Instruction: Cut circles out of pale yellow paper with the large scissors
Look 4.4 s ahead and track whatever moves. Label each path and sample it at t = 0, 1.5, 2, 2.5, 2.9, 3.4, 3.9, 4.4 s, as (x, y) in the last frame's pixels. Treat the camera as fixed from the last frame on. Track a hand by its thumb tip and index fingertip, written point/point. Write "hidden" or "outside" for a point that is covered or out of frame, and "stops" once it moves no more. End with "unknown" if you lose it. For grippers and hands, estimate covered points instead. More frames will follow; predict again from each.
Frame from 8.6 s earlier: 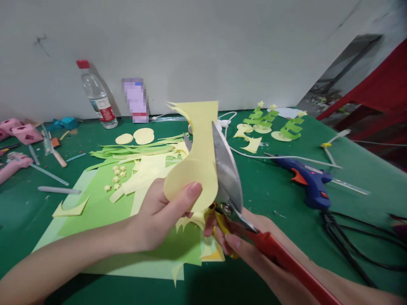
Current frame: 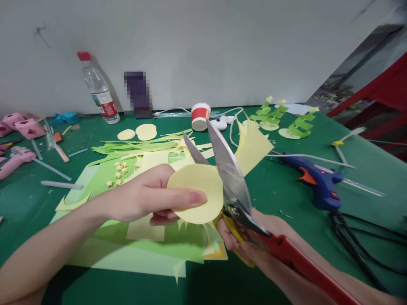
large scissors with red and yellow handles: (240, 215) hidden hidden (234, 212) (240, 174) (242, 182) (234, 180) (234, 180)
pale yellow paper circle piece: hidden (185, 201) (179, 205) (180, 205) (204, 186) (216, 197) (244, 188) (244, 173)
jagged pale yellow paper offcut: (252, 147) (260, 175) (253, 188) (228, 195) (212, 199) stops
left hand: (205, 202)/(177, 223) (199, 211)/(155, 219) (195, 216)/(146, 212) (193, 215)/(146, 206) (205, 192)/(184, 211) (214, 204)/(193, 214) (218, 187)/(204, 206) (215, 182)/(211, 196)

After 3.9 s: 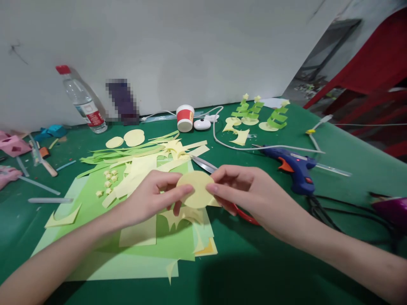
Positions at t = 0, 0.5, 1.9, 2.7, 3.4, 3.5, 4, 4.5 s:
large scissors with red and yellow handles: (219, 175) (219, 175) (219, 175) (219, 175) (219, 175) (219, 175) (233, 189) (226, 182)
pale yellow paper circle piece: (196, 189) (197, 176) (155, 141) (102, 149) (106, 148) stops
left hand: (194, 188)/(184, 207) (192, 183)/(189, 197) (149, 147)/(146, 155) (104, 144)/(102, 141) (164, 290)/(189, 267) (141, 282)/(181, 257) (142, 258)/(162, 239) (120, 143)/(119, 139)
right hand: (202, 191)/(210, 195) (205, 178)/(209, 179) (195, 182)/(194, 180) (203, 185)/(198, 194) (225, 181)/(226, 177) (226, 184)/(225, 177) (232, 182)/(233, 181) (245, 178)/(235, 184)

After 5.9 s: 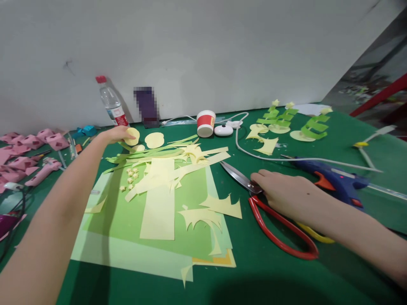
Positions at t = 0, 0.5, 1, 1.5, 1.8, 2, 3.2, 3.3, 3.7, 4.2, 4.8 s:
pale yellow paper circle piece: (131, 136) (135, 144) (134, 135) (214, 182) (225, 191) (226, 199) (228, 184) (238, 176) (224, 207) (212, 184) (232, 207)
pale yellow paper circle: (133, 138) (138, 144) (136, 137) (220, 187) (229, 195) (230, 204) (229, 186) (237, 179) (224, 211) (216, 186) (231, 208)
left hand: (139, 138)/(138, 138) (140, 143)/(140, 142) (143, 137)/(140, 133) (220, 187)/(214, 182) (233, 208)/(233, 168) (208, 193)/(238, 190) (204, 194)/(240, 175) (203, 194)/(228, 179) (229, 243)/(243, 158) (233, 193)/(228, 178) (258, 220)/(262, 217)
right hand: (274, 188)/(259, 192) (273, 188)/(257, 191) (265, 186)/(254, 189) (210, 191)/(206, 182) (226, 202)/(214, 190) (226, 197)/(218, 187) (232, 175)/(248, 195) (241, 169)/(251, 187) (224, 199)/(239, 209) (241, 200)/(235, 179) (220, 216)/(208, 193)

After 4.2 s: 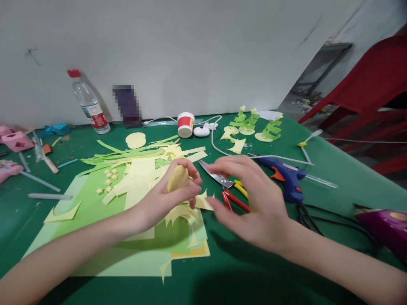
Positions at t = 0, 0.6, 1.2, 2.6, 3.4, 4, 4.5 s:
pale yellow paper circle piece: (178, 180) (194, 198) (193, 190) (186, 199) (136, 150) (114, 155) (110, 161)
pale yellow paper circle: (177, 180) (192, 199) (183, 189) (186, 201) (135, 151) (114, 155) (110, 162)
left hand: (202, 188)/(198, 175) (223, 211)/(225, 207) (211, 193)/(216, 196) (202, 216)/(212, 197) (135, 154)/(136, 161) (123, 152)/(122, 146) (140, 289)/(164, 260)
right hand: (208, 194)/(202, 175) (192, 211)/(181, 190) (200, 201)/(202, 188) (197, 203)/(185, 197) (188, 194)/(183, 193) (209, 228)/(202, 234) (210, 269)/(207, 270)

